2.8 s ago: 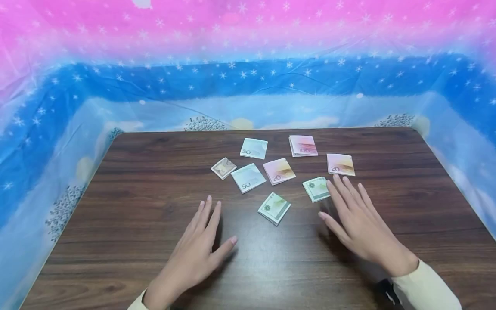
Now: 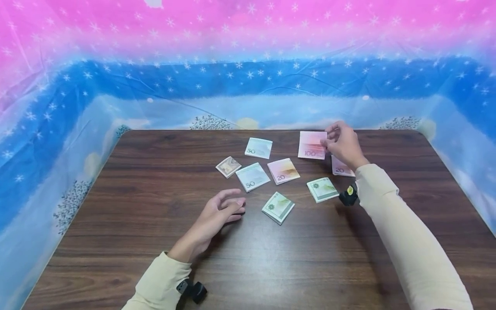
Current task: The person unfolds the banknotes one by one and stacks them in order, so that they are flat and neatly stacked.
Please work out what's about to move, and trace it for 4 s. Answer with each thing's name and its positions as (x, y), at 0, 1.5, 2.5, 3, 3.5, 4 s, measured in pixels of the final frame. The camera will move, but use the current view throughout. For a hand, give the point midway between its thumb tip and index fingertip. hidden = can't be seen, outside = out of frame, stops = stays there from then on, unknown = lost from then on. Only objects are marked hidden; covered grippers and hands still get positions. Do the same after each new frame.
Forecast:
pink 100 banknote: (312, 145) (273, 218) (270, 224) (267, 232) (274, 233) (276, 236)
left hand: (237, 195) (258, 211) (266, 214) (263, 220) (255, 221) (249, 223)
right hand: (316, 139) (280, 207) (263, 222) (262, 227) (281, 225) (289, 228)

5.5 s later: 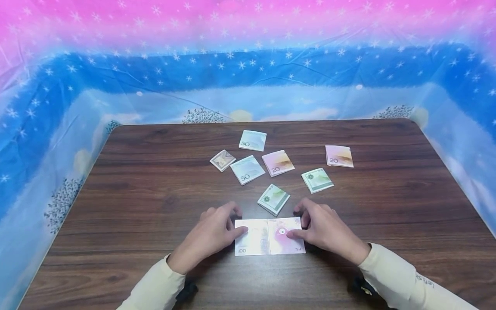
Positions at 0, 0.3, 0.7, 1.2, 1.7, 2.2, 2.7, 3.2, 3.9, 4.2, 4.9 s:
pale green 50 banknote: (247, 170) (247, 170) (247, 170) (247, 170) (245, 173) (246, 172) (250, 168) (254, 172) (252, 193) (253, 195) (256, 197)
left hand: (239, 220) (236, 213) (235, 212) (235, 213) (235, 213) (234, 213) (235, 209) (233, 194) (236, 193) (238, 193) (249, 193)
right hand: (286, 219) (283, 194) (264, 176) (252, 170) (250, 172) (252, 168) (256, 163) (262, 169) (261, 190) (259, 194) (251, 201)

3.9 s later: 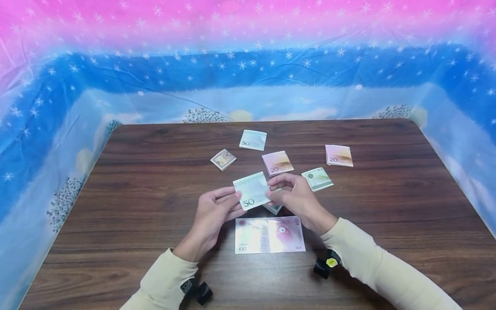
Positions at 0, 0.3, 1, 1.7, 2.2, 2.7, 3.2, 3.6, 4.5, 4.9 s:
pale green 50 banknote: (253, 191) (253, 194) (256, 196) (262, 203) (271, 208) (269, 215) (270, 230) (270, 234) stops
left hand: (237, 192) (238, 191) (250, 192) (250, 195) (242, 203) (239, 210) (242, 223) (241, 225) (237, 213) (233, 203)
right hand: (261, 188) (259, 193) (251, 200) (264, 201) (279, 203) (284, 210) (289, 223) (287, 224) (285, 199) (276, 161)

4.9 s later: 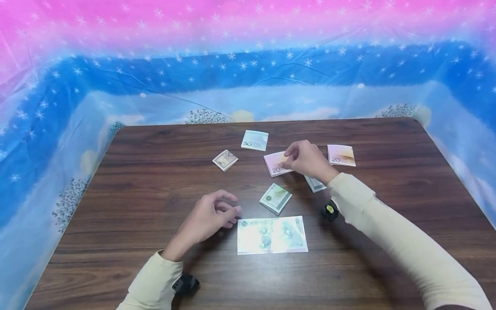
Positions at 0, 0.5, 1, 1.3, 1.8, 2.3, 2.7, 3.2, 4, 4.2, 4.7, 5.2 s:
pale green 50 banknote: (254, 140) (254, 140) (254, 140) (255, 141) (259, 138) (264, 129) (262, 144) (259, 187) (262, 201) (262, 200) (266, 200) (268, 205)
left hand: (235, 203) (234, 201) (235, 204) (234, 206) (236, 206) (237, 202) (236, 195) (235, 186) (247, 193) (250, 191) (259, 194) (253, 196)
right hand: (277, 162) (268, 143) (259, 138) (259, 140) (265, 134) (269, 125) (269, 139) (267, 178) (265, 196) (262, 197) (257, 202) (272, 202)

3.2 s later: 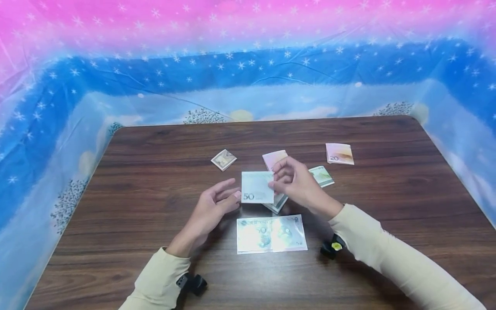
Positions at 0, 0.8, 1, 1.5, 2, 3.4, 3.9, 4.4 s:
pale green 50 banknote: (257, 187) (261, 200) (260, 199) (264, 200) (266, 204) (272, 234) stops
left hand: (233, 186) (245, 193) (249, 191) (257, 194) (251, 195) (243, 223) (242, 223) (241, 214)
right hand: (266, 177) (264, 195) (261, 196) (255, 202) (270, 201) (288, 225) (289, 222) (289, 198)

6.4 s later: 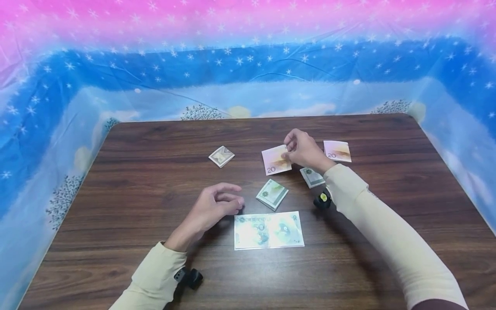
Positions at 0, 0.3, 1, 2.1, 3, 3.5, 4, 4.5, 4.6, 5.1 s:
pink-orange 20 banknote: (277, 160) (273, 166) (258, 191) (260, 191) (266, 200) (265, 206) (269, 222) (268, 230) stops
left hand: (238, 195) (238, 190) (241, 188) (255, 189) (241, 194) (240, 200) (242, 215) (242, 220) (242, 219) (238, 205)
right hand: (278, 152) (275, 157) (263, 184) (254, 196) (275, 194) (281, 198) (289, 213) (291, 216) (291, 215) (315, 180)

